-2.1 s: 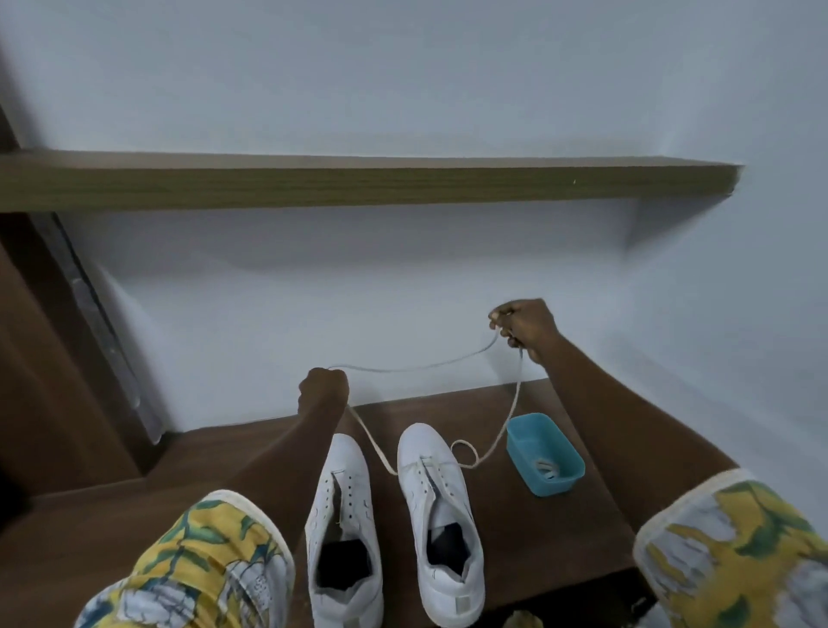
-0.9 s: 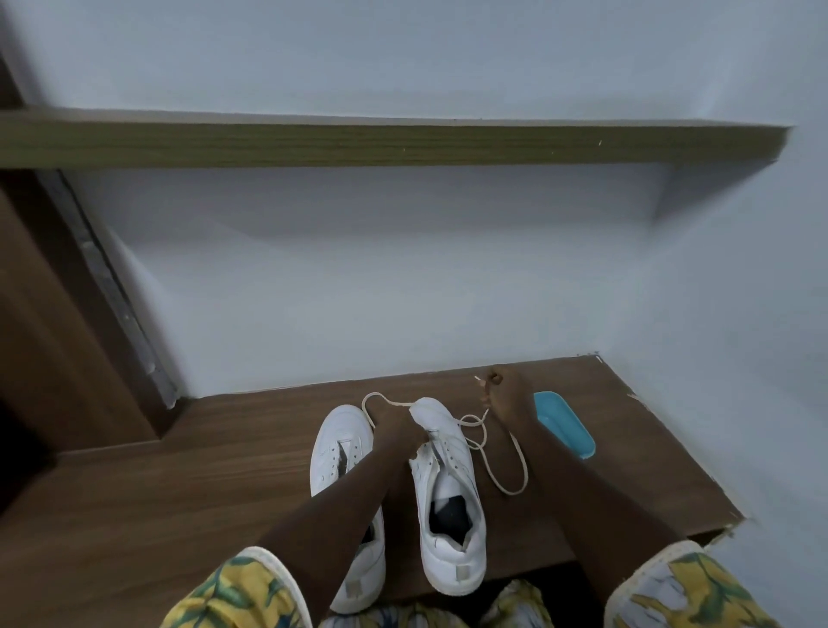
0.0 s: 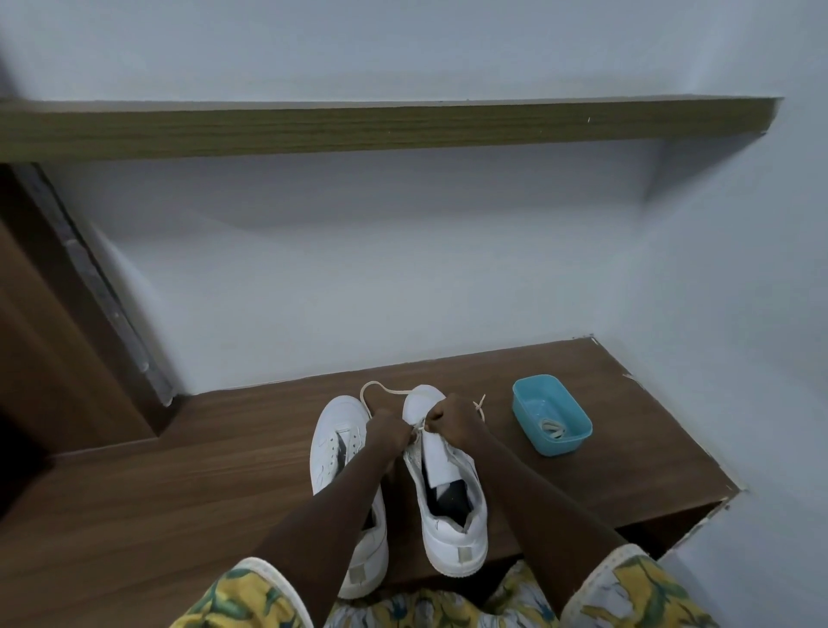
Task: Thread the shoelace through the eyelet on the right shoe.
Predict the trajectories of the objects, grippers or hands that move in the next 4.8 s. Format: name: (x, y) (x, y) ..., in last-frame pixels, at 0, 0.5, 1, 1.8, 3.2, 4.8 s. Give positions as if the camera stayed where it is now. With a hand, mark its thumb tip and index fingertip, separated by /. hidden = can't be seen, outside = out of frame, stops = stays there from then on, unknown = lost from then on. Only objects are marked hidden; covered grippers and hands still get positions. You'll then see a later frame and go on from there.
white sneaker: (446, 482) (444, 483) (444, 483) (460, 484) stops
cream shoelace: (414, 396) (411, 397) (406, 409) (409, 422) (406, 417) (420, 407)
left hand: (410, 438)/(409, 441) (409, 432)/(408, 433) (379, 410)/(390, 407) (279, 426)/(276, 420) (315, 408)/(320, 414) (394, 368)/(402, 367)
right hand: (432, 422)/(428, 424) (430, 420)/(432, 433) (435, 434)/(457, 431) (468, 437)/(472, 435) (454, 443)/(475, 417) (459, 434)/(476, 418)

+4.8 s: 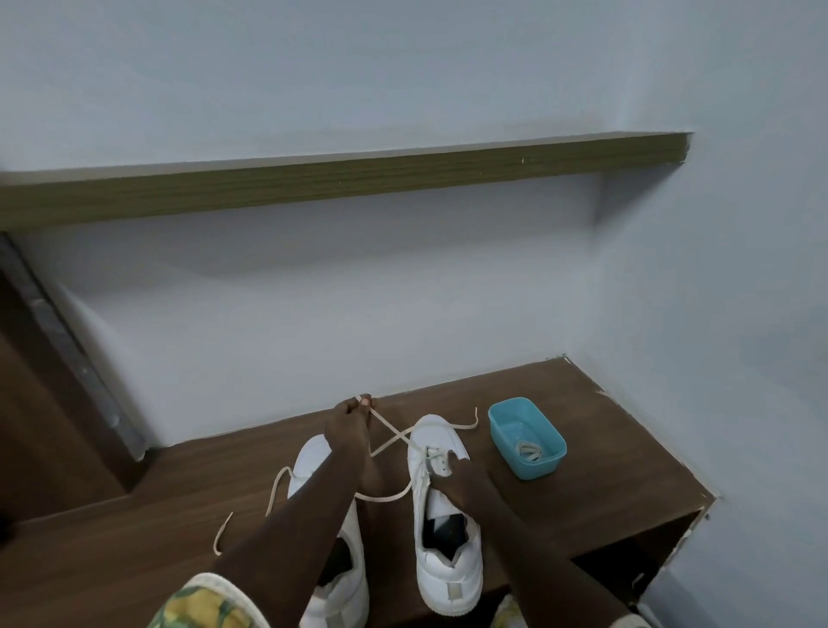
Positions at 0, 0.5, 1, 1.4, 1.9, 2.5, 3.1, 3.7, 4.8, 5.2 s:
cream shoelace: (395, 440) (395, 421) (395, 422) (381, 450) (379, 457) (379, 459) (396, 495) (440, 482) (444, 483) (442, 469)
left hand: (367, 402)/(375, 400) (377, 369)/(385, 362) (385, 343)/(393, 343) (365, 348)/(365, 348) (354, 347)/(360, 344) (365, 367)/(372, 369) (427, 432)/(403, 445) (435, 458)/(441, 465) (439, 460)/(442, 467) (423, 459)/(423, 443)
right hand: (435, 464)/(453, 447) (412, 409)/(407, 407) (386, 392)/(390, 386) (381, 430)/(381, 425) (384, 456)/(386, 454) (369, 448)/(369, 455) (438, 463)/(445, 459) (463, 464)/(458, 455) (457, 465)/(452, 464) (467, 464)/(466, 464)

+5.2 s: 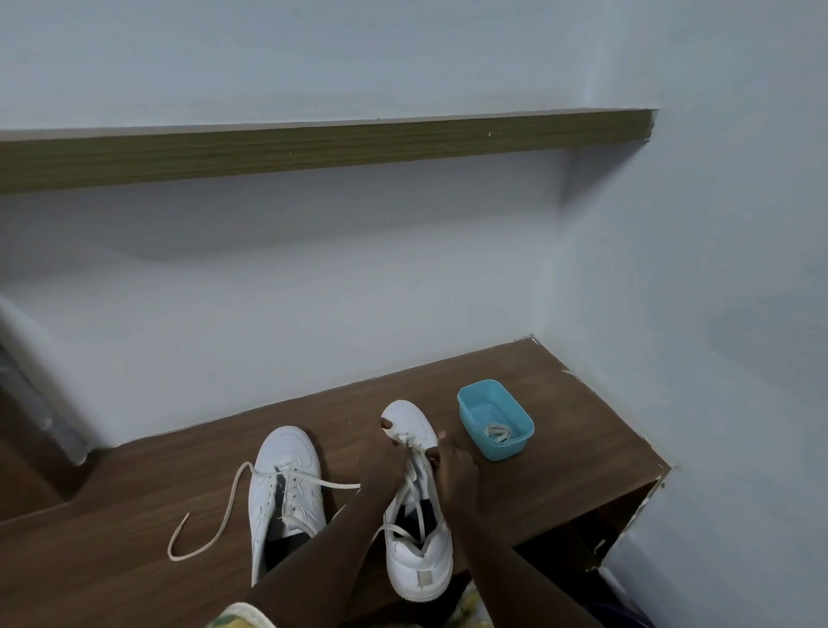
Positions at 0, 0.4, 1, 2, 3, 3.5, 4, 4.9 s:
cream shoelace: (411, 456) (411, 455) (411, 445) (401, 448) (403, 442) (402, 440) (396, 440) (402, 443)
left hand: (392, 447)/(392, 431) (400, 446)/(406, 434) (373, 443)/(377, 461) (375, 451)/(381, 440) (386, 414)/(397, 402) (368, 424)/(380, 410) (366, 431)/(376, 420) (368, 451)/(376, 449)
right hand: (437, 450)/(436, 449) (418, 450)/(418, 450) (523, 461)/(527, 464) (464, 450)/(472, 448) (430, 450)/(422, 448) (464, 460)/(468, 454) (432, 443)/(419, 439) (442, 444)/(433, 439)

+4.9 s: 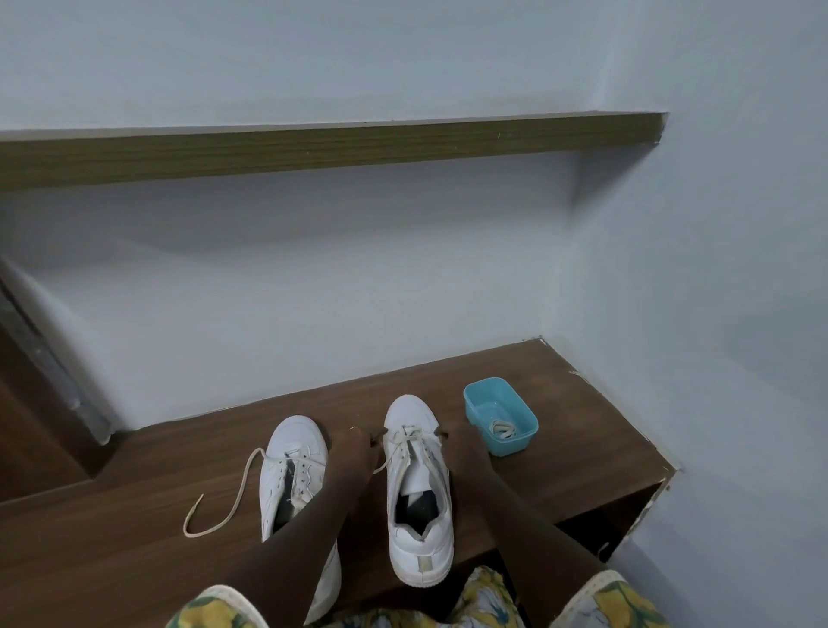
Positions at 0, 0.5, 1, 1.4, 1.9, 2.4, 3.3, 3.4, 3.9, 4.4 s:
white sneaker: (418, 492) (418, 491) (418, 492) (418, 493) (417, 493) (412, 491) (412, 492) (412, 492) (399, 498) (399, 498)
cream shoelace: (408, 435) (411, 435) (410, 437) (409, 437) (406, 434) (396, 436) (362, 418) (357, 413) (360, 384) (356, 400)
left hand: (374, 441)/(382, 440) (376, 468)/(379, 461) (373, 430)/(376, 435) (396, 435)/(391, 446) (383, 443)/(382, 450) (359, 437)/(359, 436) (379, 425)/(372, 436) (378, 416)/(373, 429) (363, 382)/(369, 388) (358, 376)/(364, 386)
right hand: (446, 437)/(438, 433) (449, 431)/(439, 427) (453, 439)/(452, 441) (431, 437)/(430, 438) (423, 447)/(436, 447) (429, 432)/(429, 435) (420, 430)/(417, 431) (411, 427)/(407, 430) (377, 389)/(372, 387) (361, 405)/(354, 407)

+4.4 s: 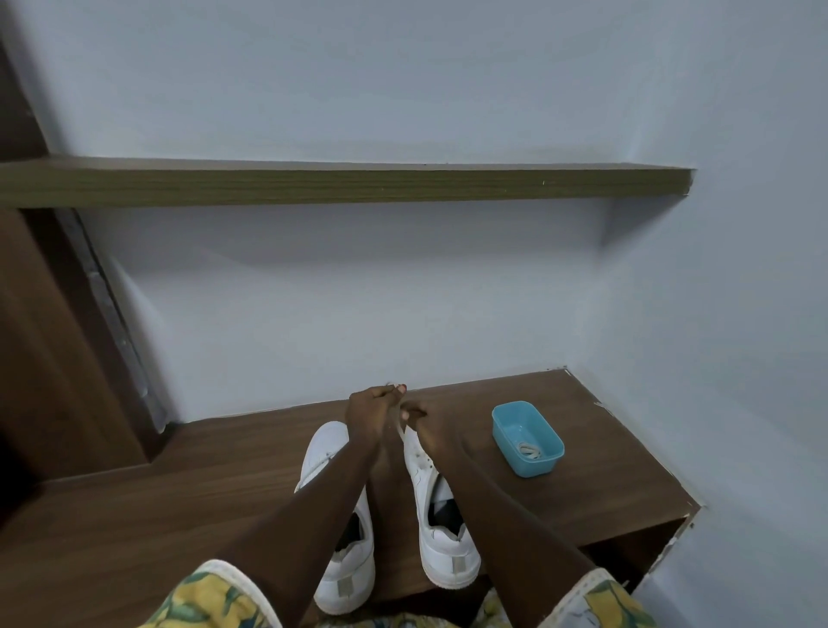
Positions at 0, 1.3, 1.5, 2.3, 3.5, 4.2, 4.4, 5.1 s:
cream shoelace: (399, 408) (384, 457) (394, 462) (399, 479) (440, 447) (440, 450) (441, 448) (457, 457)
left hand: (403, 386)/(408, 395) (402, 393)/(407, 399) (396, 389)/(397, 386) (398, 395)/(408, 405) (432, 452)/(423, 440) (441, 455)/(428, 445) (440, 451)/(429, 444) (435, 445)/(442, 450)
right hand: (401, 413)/(396, 414) (393, 410)/(387, 406) (400, 439)/(390, 442) (423, 443)/(416, 446) (463, 459)/(457, 448) (455, 456)/(454, 449) (459, 446)/(454, 453) (503, 443)/(502, 442)

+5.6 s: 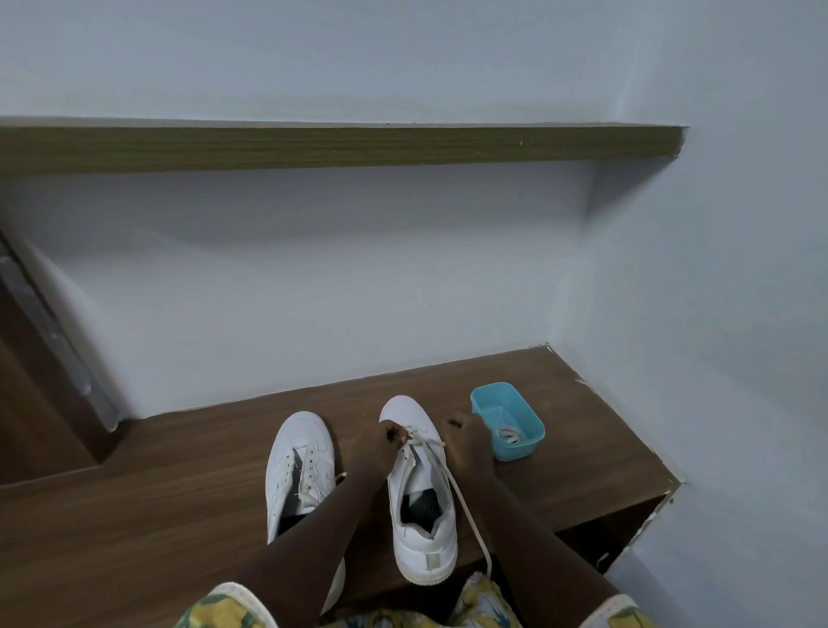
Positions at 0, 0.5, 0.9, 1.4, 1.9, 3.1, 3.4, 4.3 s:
left hand: (401, 436)/(405, 441) (402, 431)/(407, 427) (386, 436)/(392, 427) (374, 441)/(385, 434) (378, 444)/(380, 448) (386, 447)/(393, 436) (394, 435)/(389, 437) (404, 434)/(409, 429)
right hand: (450, 425)/(444, 429) (463, 437)/(463, 442) (456, 439)/(451, 441) (467, 453)/(470, 453) (434, 437)/(428, 431) (445, 437)/(432, 431) (449, 435)/(439, 430) (433, 447)/(429, 444)

